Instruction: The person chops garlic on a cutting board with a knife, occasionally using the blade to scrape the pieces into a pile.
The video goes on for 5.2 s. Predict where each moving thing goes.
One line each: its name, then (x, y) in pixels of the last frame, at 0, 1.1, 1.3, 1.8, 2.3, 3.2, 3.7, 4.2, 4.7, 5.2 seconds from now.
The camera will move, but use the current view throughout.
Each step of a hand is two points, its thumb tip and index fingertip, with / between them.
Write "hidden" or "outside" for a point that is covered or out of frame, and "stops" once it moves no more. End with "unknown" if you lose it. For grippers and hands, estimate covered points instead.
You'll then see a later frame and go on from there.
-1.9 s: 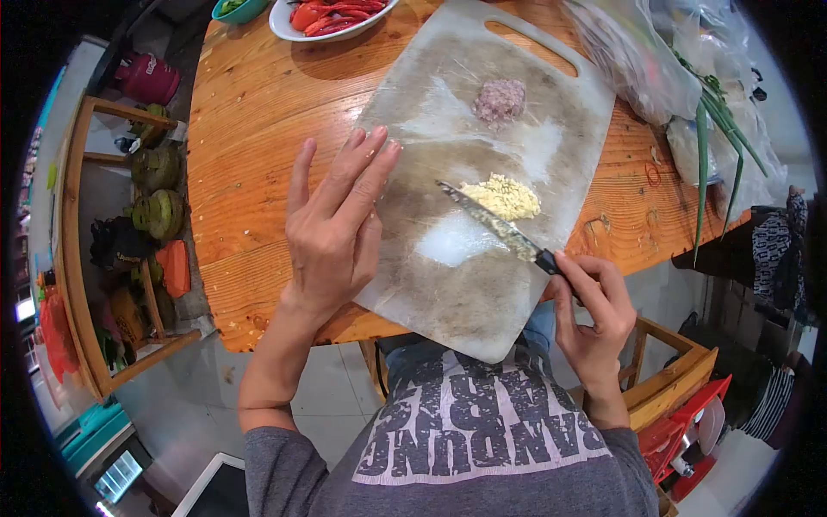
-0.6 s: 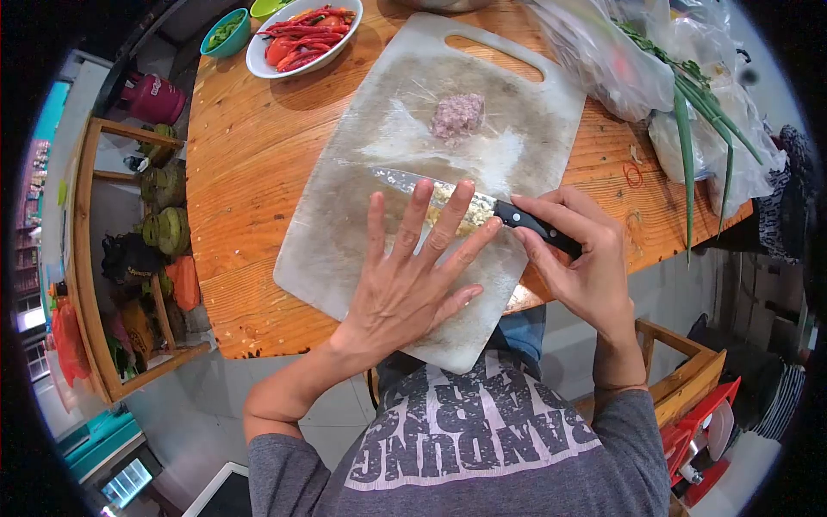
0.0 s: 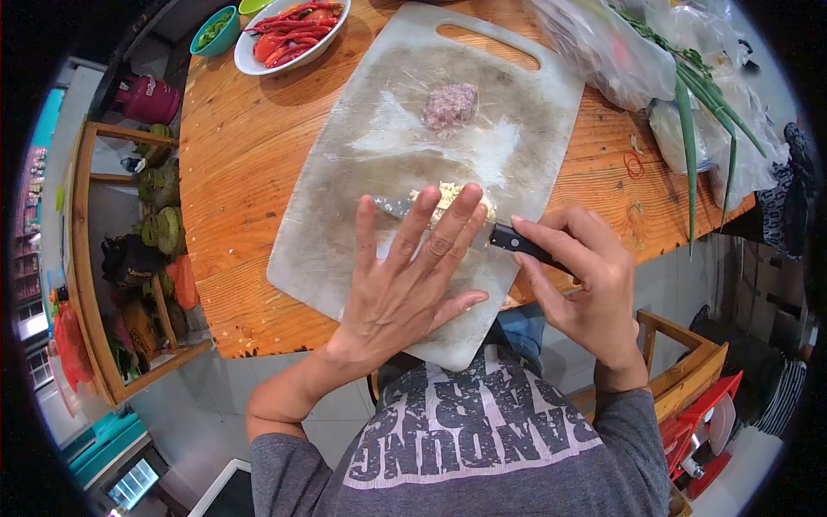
black-handled kitchen knife: (483, 233) (571, 217) (547, 225) (503, 229) (504, 224) (525, 221) (570, 214) (494, 262) (498, 245) (506, 263)
right hand: (526, 260)/(520, 223) (609, 249)/(610, 218) (606, 250)/(603, 226) (558, 251)/(541, 229) (544, 245)/(523, 224) (587, 243)/(569, 233) (617, 243)/(622, 216) (539, 300)/(543, 274) (537, 286)/(541, 260) (559, 297)/(563, 274)

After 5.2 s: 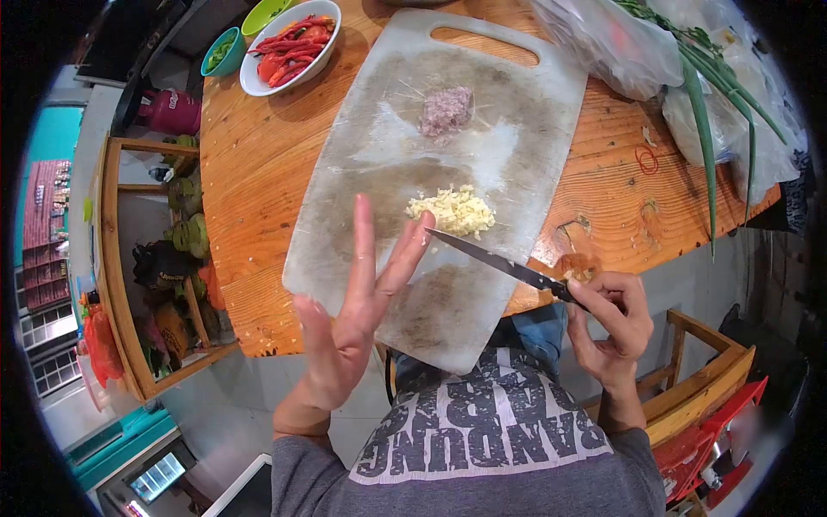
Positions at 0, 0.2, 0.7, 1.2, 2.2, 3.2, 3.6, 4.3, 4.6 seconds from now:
black-handled kitchen knife: (514, 269) (511, 277) (516, 277) (503, 287) (571, 213) (523, 192) (552, 166) (513, 223) (503, 223)
pile of chopped garlic: (454, 211) (454, 211) (454, 211) (454, 211) (454, 211) (413, 215) (416, 216) (456, 220) (453, 223)
left hand: (275, 305)/(372, 195) (300, 340)/(355, 196) (287, 331)/(307, 183) (275, 287)/(269, 185) (397, 324)/(306, 201) (347, 306)/(290, 193) (311, 299)/(280, 208) (342, 311)/(292, 225) (343, 305)/(296, 224)
right hand: (570, 303)/(571, 280) (566, 304)/(560, 281) (571, 302)/(559, 278) (555, 310)/(534, 285) (619, 240)/(608, 205) (578, 170)/(549, 155) (605, 204)/(591, 170) (552, 266)/(547, 233) (548, 266)/(538, 234)

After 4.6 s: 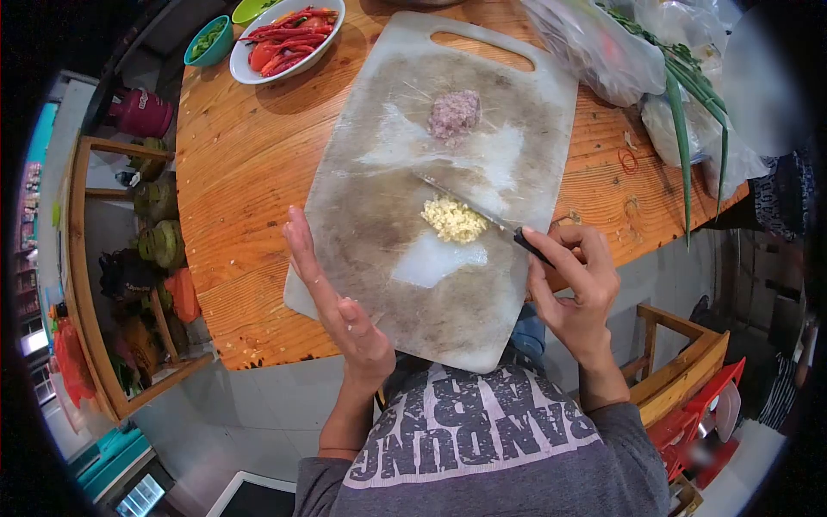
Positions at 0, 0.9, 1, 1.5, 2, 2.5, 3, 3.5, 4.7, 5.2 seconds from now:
black-handled kitchen knife: (495, 220) (483, 225) (480, 223) (483, 224) (484, 207) (480, 216) (480, 227) (482, 212) (497, 224) (495, 223)
left hand: (346, 304)/(287, 220) (429, 269)/(402, 156) unknown
right hand: (538, 261)/(531, 229) (533, 269)/(523, 235) (528, 269)/(517, 232) (528, 265)/(512, 226) (535, 246)/(518, 207) (533, 270)/(513, 236) (526, 274)/(510, 243) (538, 243)/(525, 216) (534, 253)/(524, 227) (528, 262)/(528, 229)

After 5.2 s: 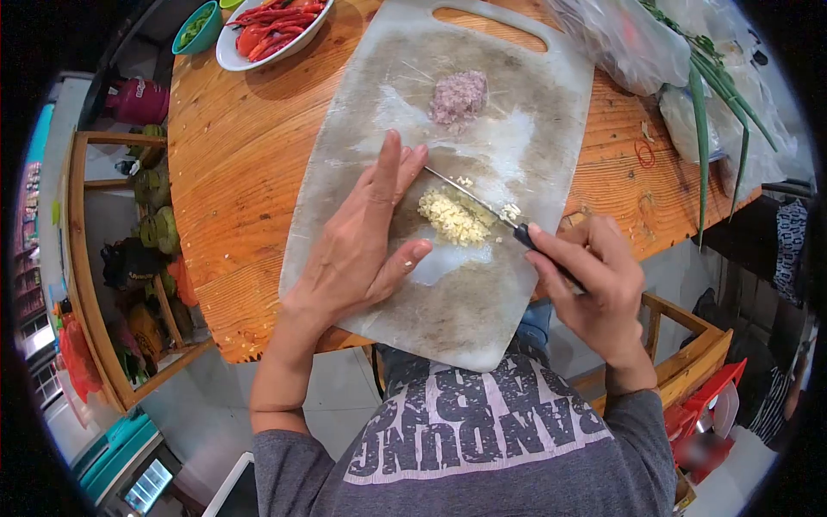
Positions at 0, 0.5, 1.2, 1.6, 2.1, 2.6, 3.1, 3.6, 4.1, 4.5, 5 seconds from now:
black-handled kitchen knife: (501, 217) (491, 224) (499, 223) (504, 211) (500, 191) (513, 190) (507, 187) (500, 194) (496, 204) (476, 261) (472, 246)
left hand: (432, 243)/(380, 124) (432, 243)/(380, 123) (436, 252)/(384, 129) (435, 254)/(383, 133) (425, 247)/(378, 131) (432, 247)/(382, 129) (432, 263)/(383, 137) (429, 250)/(383, 121) (422, 249)/(375, 124) (401, 293)/(365, 154) (327, 254)/(298, 136)
right hand: (536, 259)/(538, 226) (528, 272)/(524, 236) (554, 274)/(530, 232) (552, 255)/(532, 214) (557, 232)/(530, 197) (564, 222)/(548, 185) (551, 212)/(540, 181) (552, 225)/(533, 196) (548, 224)/(531, 194) (535, 286)/(515, 260) (529, 269)/(512, 242)

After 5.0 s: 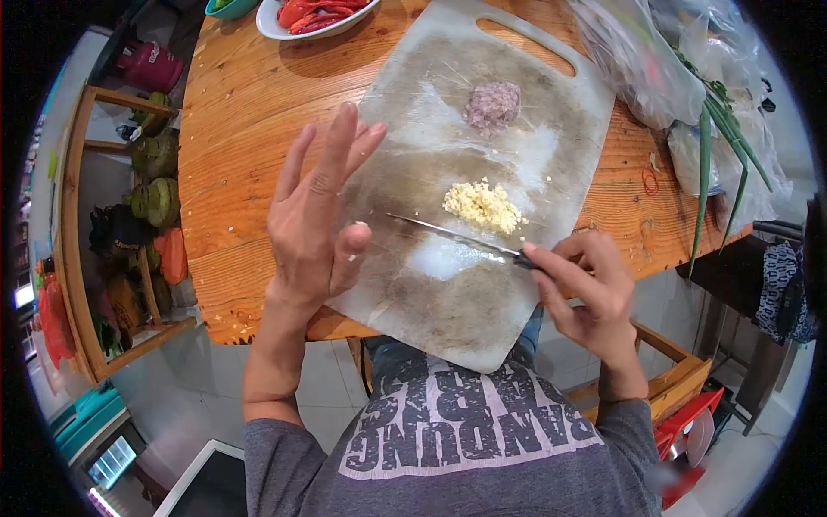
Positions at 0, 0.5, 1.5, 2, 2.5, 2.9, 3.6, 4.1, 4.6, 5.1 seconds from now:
black-handled kitchen knife: (491, 247) (592, 203) (550, 192) (543, 211) (539, 244) (535, 208) (516, 206) (493, 225) (494, 216) (504, 213)
left hand: (370, 230)/(348, 109) (407, 230)/(377, 120) unknown
right hand: (542, 275)/(533, 246) (617, 243)/(625, 213) (583, 227)/(584, 197) (580, 240)/(583, 210) (586, 246)/(572, 222) (575, 209)/(560, 185) (562, 234)/(553, 197) (548, 271)/(530, 233) (548, 265)/(532, 231) (558, 247)/(541, 214)

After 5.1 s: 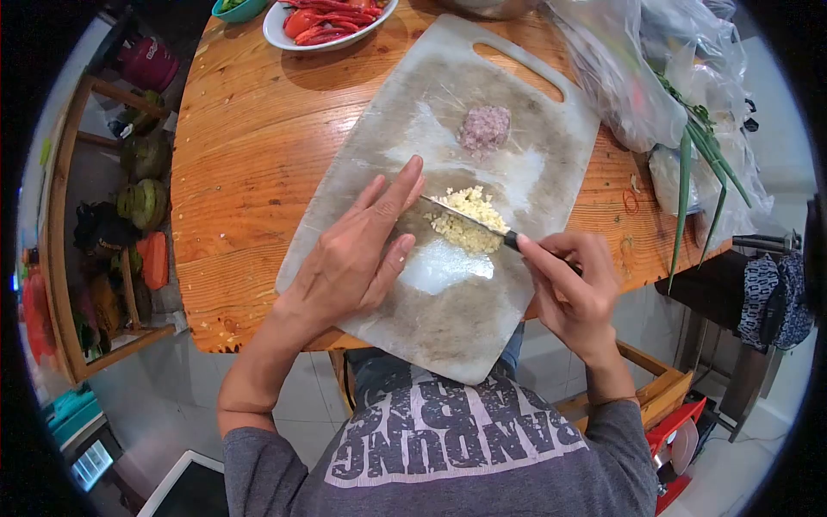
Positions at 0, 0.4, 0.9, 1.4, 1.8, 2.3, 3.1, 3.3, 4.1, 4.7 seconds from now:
black-handled kitchen knife: (491, 230) (492, 219) (490, 248) (488, 235) (489, 228) (499, 224) (495, 235) (496, 237) (511, 195) (514, 225)
left hand: (405, 238)/(413, 162) (404, 233)/(416, 161) (398, 232)/(411, 154) (395, 229)/(410, 152) (393, 233)/(408, 158) (398, 234)/(410, 157) (398, 228)/(410, 149) (403, 236)/(413, 162) (403, 214)/(419, 130) (411, 232)/(441, 157)
right hand: (541, 263)/(526, 231) (539, 253)/(527, 225) (534, 292)/(518, 259) (531, 276)/(518, 247) (535, 269)/(521, 238) (540, 257)/(536, 224) (531, 272)/(525, 242) (532, 265)/(527, 237) (552, 223)/(539, 191) (556, 250)/(543, 222)

